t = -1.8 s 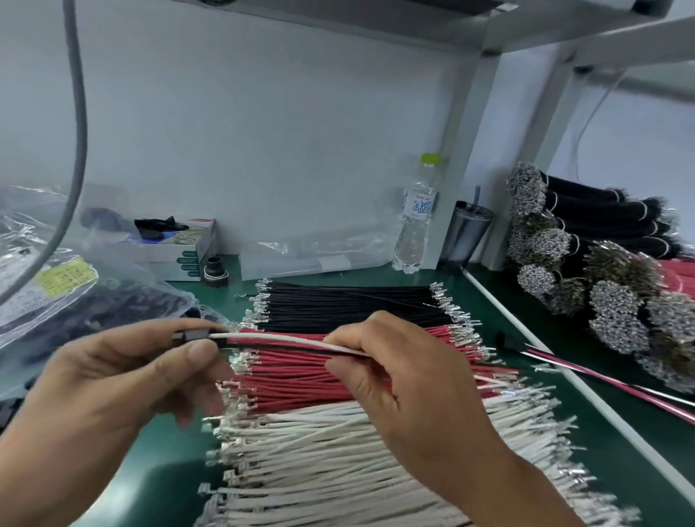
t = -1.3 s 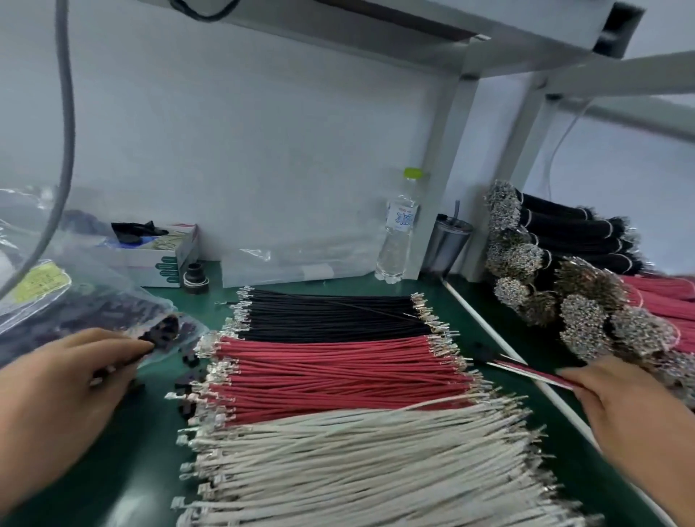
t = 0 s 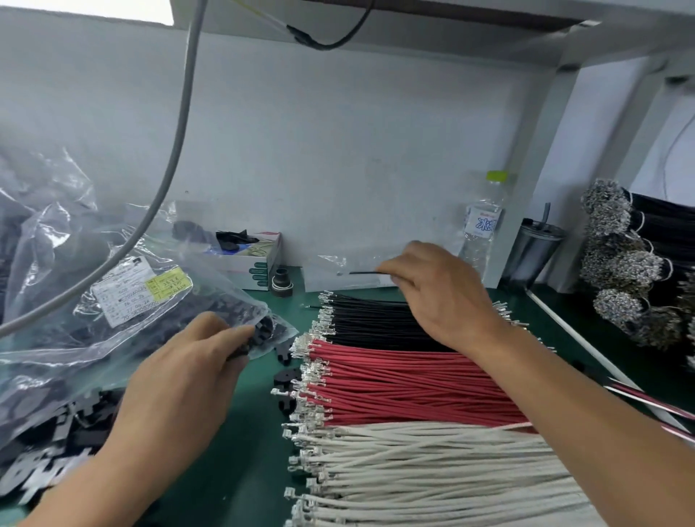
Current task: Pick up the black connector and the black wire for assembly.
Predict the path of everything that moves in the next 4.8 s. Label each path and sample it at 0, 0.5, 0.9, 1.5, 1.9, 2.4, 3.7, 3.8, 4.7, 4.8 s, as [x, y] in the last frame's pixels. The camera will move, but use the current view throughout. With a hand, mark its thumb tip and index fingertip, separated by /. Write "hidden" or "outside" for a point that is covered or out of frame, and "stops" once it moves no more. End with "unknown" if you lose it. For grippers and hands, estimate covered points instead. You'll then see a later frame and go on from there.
black connector housing: [243, 343] [301, 362] [313, 373] [326, 388] [325, 392] [323, 387] [301, 354] [302, 354] [294, 348] [290, 345]
black wire: [375, 273] [358, 353] [361, 376] [363, 381] [349, 387] [345, 382] [470, 365] [476, 367] [460, 358] [352, 336]
left hand: [242, 368]/[255, 340] [307, 386]/[306, 354] [325, 403]/[324, 364] [329, 425]/[330, 386] [333, 414]/[333, 380] [333, 408]/[334, 373] [295, 363]/[296, 346] [297, 364]/[297, 345] [289, 355]/[286, 339] [283, 353]/[282, 334]
right hand: [395, 274]/[379, 269] [383, 353]/[369, 340] [379, 372]/[369, 377] [374, 373]/[369, 381] [358, 380]/[356, 387] [352, 371]/[355, 377] [370, 389]/[368, 383] [365, 389]/[364, 379] [363, 374]/[361, 381] [382, 364]/[365, 358]

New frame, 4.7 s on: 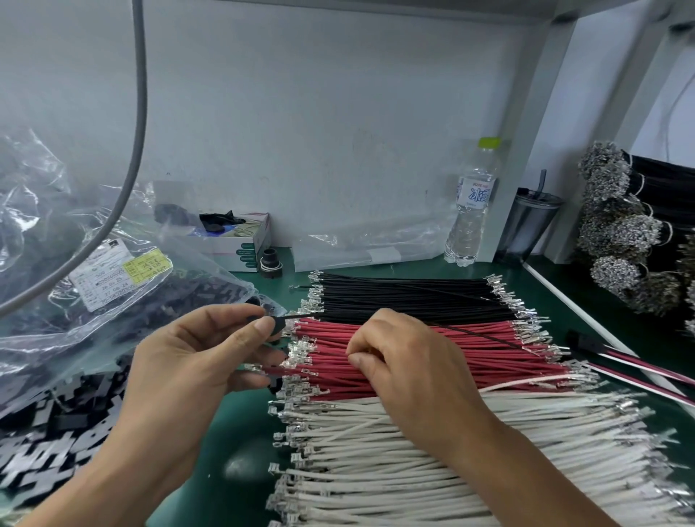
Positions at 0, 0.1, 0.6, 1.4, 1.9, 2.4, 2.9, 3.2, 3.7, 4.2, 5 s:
black connector housing: [274, 325] [269, 322] [293, 338] [293, 349] [304, 338] [304, 360] [288, 348] [286, 348] [303, 357] [300, 369] [307, 380]
black wire: [445, 328] [334, 310] [342, 323] [338, 337] [335, 347] [334, 356] [368, 356] [373, 357] [350, 365] [345, 380] [398, 393]
red wire: hidden hidden [340, 341] [502, 344] [338, 342] [334, 362] [405, 332] [410, 335] [350, 361] [345, 378] [341, 388]
white wire: hidden hidden hidden hidden hidden hidden [352, 412] [359, 394] [352, 359] [345, 374] [340, 383]
left hand: [266, 331]/[266, 316] [260, 329]/[262, 311] [292, 346]/[294, 337] [297, 346]/[302, 351] [314, 369]/[317, 330] [318, 380]/[317, 354] [304, 366]/[303, 343] [298, 367]/[296, 340] [315, 382]/[317, 353] [314, 394]/[318, 364] [322, 401]/[319, 368]
right hand: [348, 349]/[347, 356] [367, 338]/[349, 333] [353, 344]/[348, 339] [365, 336]/[355, 338] [352, 342]/[345, 338] [341, 353]/[345, 359] [347, 409]/[354, 403] [373, 396]/[372, 405] [376, 359]/[365, 359] [361, 369]/[353, 369] [354, 382]/[345, 381]

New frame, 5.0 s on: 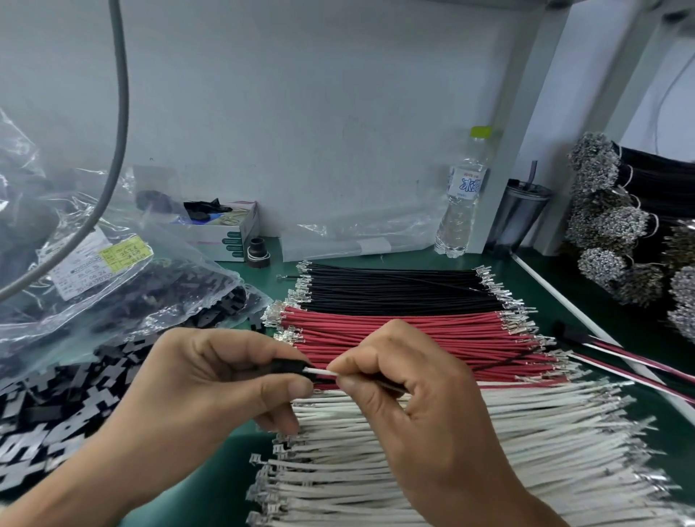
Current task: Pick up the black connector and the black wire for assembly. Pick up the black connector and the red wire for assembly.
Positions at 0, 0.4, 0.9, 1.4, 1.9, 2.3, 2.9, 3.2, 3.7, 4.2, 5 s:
black connector housing: [290, 368] [291, 369] [287, 165] [572, 331] hidden hidden hidden hidden hidden hidden hidden
black wire: [382, 381] [385, 315] [389, 213] [631, 359] hidden hidden hidden hidden hidden hidden hidden
red wire: [325, 377] [351, 311] [393, 210] [634, 355] hidden hidden hidden hidden hidden hidden hidden
white wire: [324, 372] [319, 371] [395, 202] [634, 357] hidden hidden hidden hidden hidden hidden hidden
black connector housing: hidden hidden hidden hidden hidden hidden [220, 357] [258, 369] [250, 354] [238, 332] [296, 345]
black wire: hidden hidden hidden hidden hidden hidden [353, 243] [370, 267] [378, 340] [380, 317] [364, 327]
left hand: [304, 389]/[302, 357] [306, 394]/[305, 356] [209, 289]/[236, 267] [227, 377]/[248, 362] [230, 361]/[269, 318] [248, 369]/[269, 340] [239, 365]/[242, 354] [241, 377]/[242, 383] [241, 379]/[248, 383] [282, 366]/[251, 323] [300, 390]/[303, 325]
right hand: [338, 371]/[329, 370] [334, 361]/[338, 371] [452, 245]/[434, 235] [686, 388]/[665, 373] [416, 287]/[402, 279] [350, 289]/[346, 293] [370, 246]/[363, 243] [411, 269]/[394, 259] [387, 336]/[392, 343] [404, 319]/[389, 313] [391, 316]/[390, 324]

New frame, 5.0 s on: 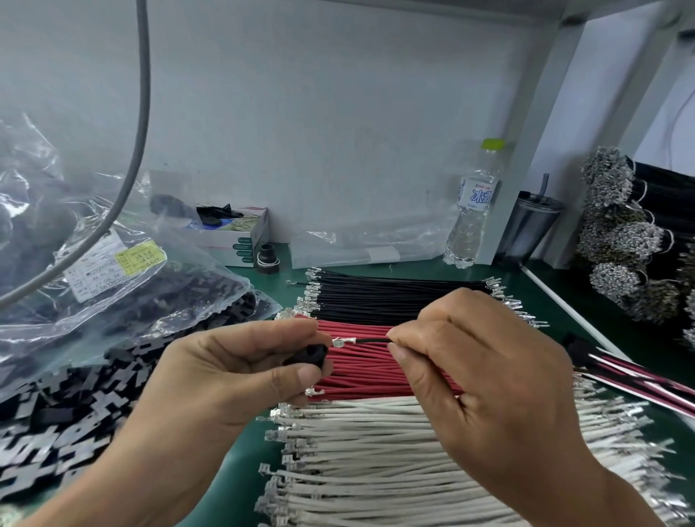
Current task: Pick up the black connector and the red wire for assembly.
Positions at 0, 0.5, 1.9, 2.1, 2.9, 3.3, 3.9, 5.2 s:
black connector housing: [308, 356] [306, 356] [319, 374] [319, 370] [292, 338] [305, 349] [307, 361] [289, 359]
black wire: [377, 340] [378, 343] [354, 373] [348, 365] [371, 322] [381, 326] [346, 349] [445, 354]
red wire: hidden hidden hidden hidden [348, 343] [348, 352] [341, 359] [345, 366]
left hand: [313, 403]/[315, 335] [316, 392]/[325, 337] [329, 393]/[341, 371] [330, 389]/[340, 370] [281, 350]/[294, 333] [293, 357]/[308, 345] [334, 390]/[320, 340] [310, 380]/[309, 353]
right hand: [405, 330]/[403, 337] [402, 338]/[399, 344] [359, 369]/[360, 379] [355, 356]/[359, 363] [369, 350]/[355, 348] [369, 353]/[357, 348] [358, 358]/[352, 357] [329, 460]/[334, 425]

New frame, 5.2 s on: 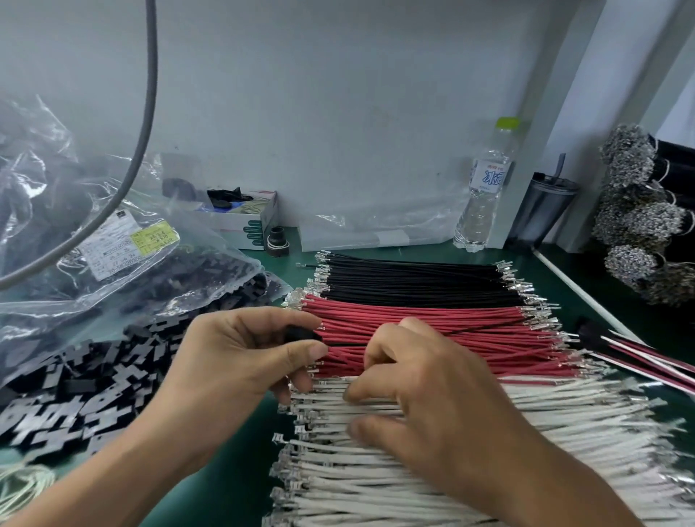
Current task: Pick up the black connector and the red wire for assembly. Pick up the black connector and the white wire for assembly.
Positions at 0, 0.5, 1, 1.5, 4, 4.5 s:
black connector housing: [301, 335] [299, 330] [313, 337] [320, 345] hidden hidden
black wire: [456, 331] [418, 327] [422, 359] hidden hidden hidden
red wire: [356, 342] [390, 336] [354, 341] hidden hidden hidden
white wire: hidden [344, 421] [355, 345] [355, 345] hidden hidden
left hand: [322, 355]/[320, 330] [313, 354]/[318, 323] [329, 365]/[333, 336] [334, 372]/[343, 340] [241, 327]/[276, 290] [259, 317]/[267, 303]
right hand: [341, 431]/[345, 400] [339, 418]/[352, 419] [372, 344]/[364, 350] [380, 341]/[378, 348] [524, 314]/[503, 305] [369, 282]/[363, 286]

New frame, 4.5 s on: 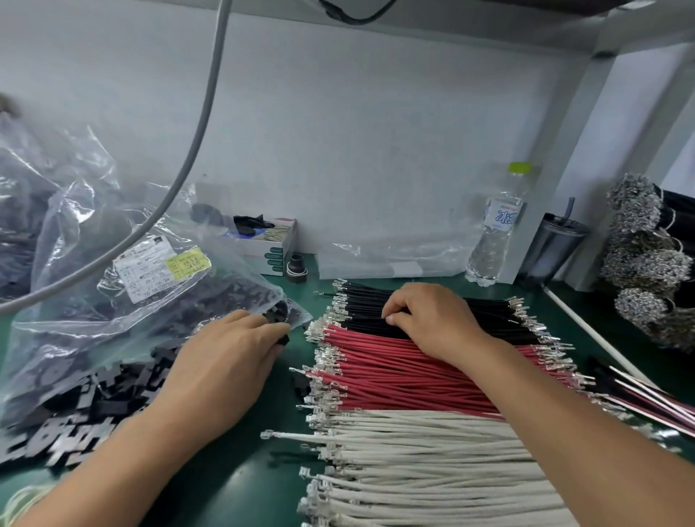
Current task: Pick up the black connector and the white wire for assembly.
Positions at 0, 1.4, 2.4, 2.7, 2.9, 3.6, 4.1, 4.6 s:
black connector housing: [281, 338] [343, 365] [345, 379] [347, 388] [346, 382] [315, 335] [311, 329] [339, 350]
black wire: hidden [393, 359] [384, 376] [374, 385] [376, 378] [369, 319] [381, 318] [389, 344]
red wire: hidden hidden hidden hidden hidden [366, 387] [377, 357] [389, 357]
left hand: [282, 344]/[290, 330] [360, 389]/[360, 360] [362, 401]/[369, 376] [360, 404]/[369, 387] [362, 406]/[371, 384] [329, 354]/[329, 323] [313, 340]/[318, 319] [331, 353]/[339, 348]
right hand: [386, 313]/[380, 316] [414, 352]/[402, 352] [398, 367]/[393, 376] [382, 373]/[382, 381] [388, 367]/[383, 375] [366, 391]/[363, 379] [400, 358]/[386, 358] [406, 356]/[400, 351]

